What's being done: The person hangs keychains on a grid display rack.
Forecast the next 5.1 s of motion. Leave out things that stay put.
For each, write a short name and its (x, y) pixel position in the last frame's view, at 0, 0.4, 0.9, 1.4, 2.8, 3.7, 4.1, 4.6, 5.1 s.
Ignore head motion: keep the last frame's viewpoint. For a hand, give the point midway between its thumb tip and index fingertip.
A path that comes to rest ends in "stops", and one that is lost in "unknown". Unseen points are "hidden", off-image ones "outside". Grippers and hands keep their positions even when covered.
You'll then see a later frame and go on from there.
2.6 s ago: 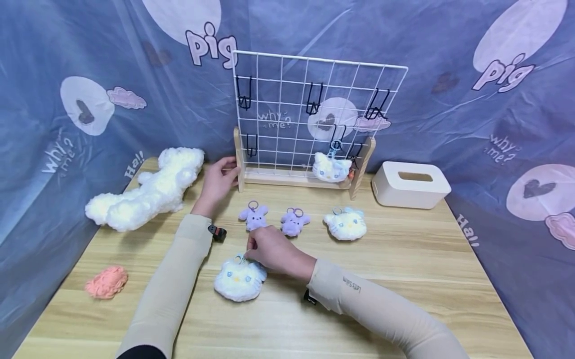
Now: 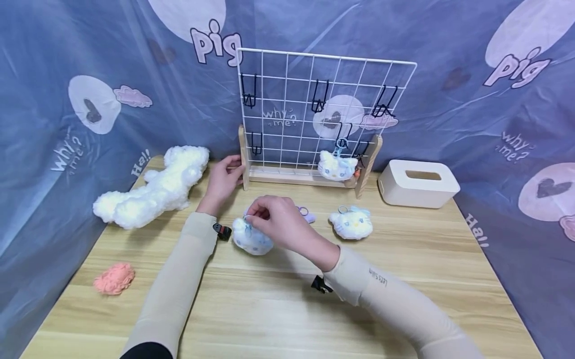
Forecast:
white plush cat keychain: (252, 236) (256, 226) (258, 206) (256, 195) (259, 178) stops
right hand: (251, 220) (255, 205) (259, 183) (259, 171) (263, 154) (265, 150) (265, 149) (272, 154) (287, 166)

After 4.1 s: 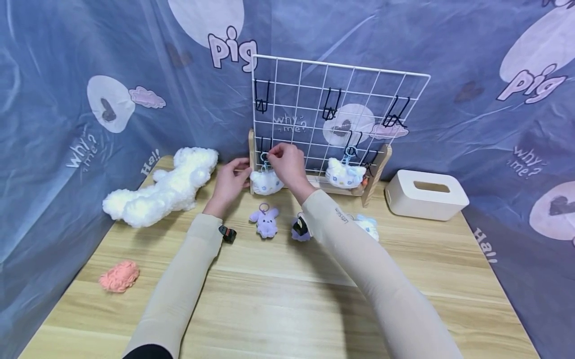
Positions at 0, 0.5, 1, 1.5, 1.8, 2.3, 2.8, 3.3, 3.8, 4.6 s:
white plush cat keychain: (368, 226) (368, 226) (368, 226) (368, 226) (368, 226) (368, 226) (368, 226) (368, 226) (366, 239) (369, 240)
right hand: (274, 154) (281, 159) (296, 171) (331, 186) (352, 193) (361, 198) (360, 209) (357, 216) stops

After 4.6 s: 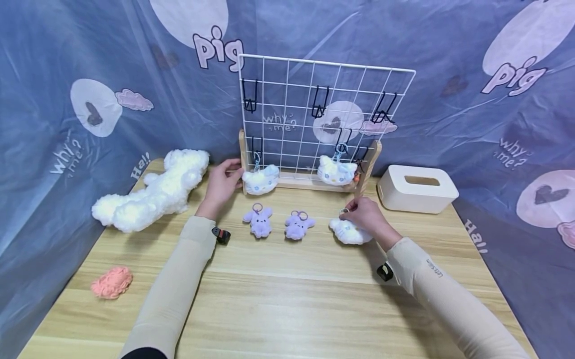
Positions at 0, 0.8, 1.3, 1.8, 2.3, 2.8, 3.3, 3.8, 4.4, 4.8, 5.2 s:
white plush cat keychain: (349, 231) (352, 231) (352, 230) (355, 230) (355, 225) (357, 216) (360, 204) (370, 196) (375, 179) (379, 165) (378, 154)
right hand: (350, 217) (354, 210) (359, 206) (365, 202) (369, 199) (373, 194) (377, 182) (387, 168) (395, 150) (401, 134) (403, 120)

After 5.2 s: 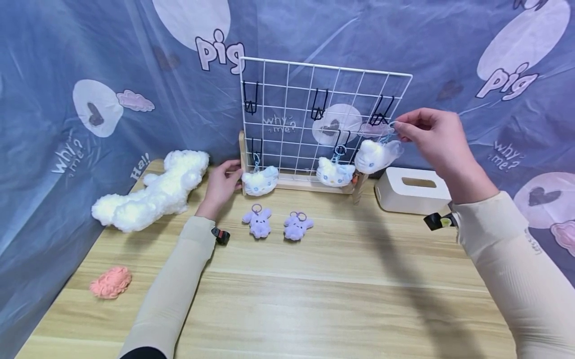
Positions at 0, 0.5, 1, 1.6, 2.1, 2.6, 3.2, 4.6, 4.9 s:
right hand: (400, 123) (399, 122) (397, 120) (393, 115) (393, 113) (399, 121) (367, 160) (309, 212) (307, 216)

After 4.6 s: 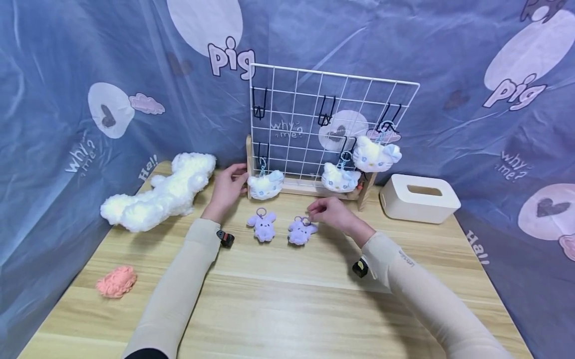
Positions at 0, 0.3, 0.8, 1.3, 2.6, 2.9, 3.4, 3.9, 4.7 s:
purple plush bunny keychain: (301, 232) (301, 232) (301, 232) (301, 232) (301, 230) (302, 230) (304, 226) (308, 216) (315, 193)
right hand: (314, 217) (312, 220) (312, 224) (314, 224) (314, 216) (315, 213) (317, 207) (319, 201) (325, 175)

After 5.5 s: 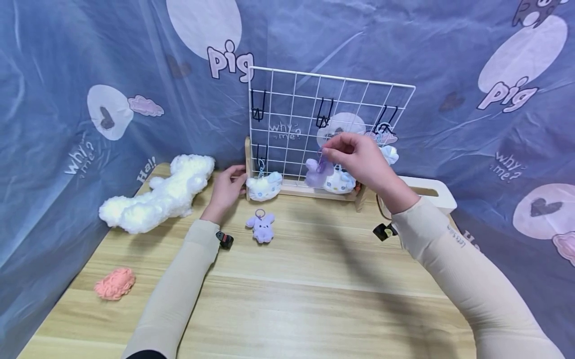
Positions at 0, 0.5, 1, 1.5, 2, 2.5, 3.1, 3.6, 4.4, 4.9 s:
purple plush bunny keychain: (317, 174) (321, 158) (324, 148) (320, 147) (317, 144) stops
right hand: (329, 151) (335, 132) (336, 124) (334, 124) (334, 121) (335, 120) (336, 120) (328, 146) (278, 194) (269, 203)

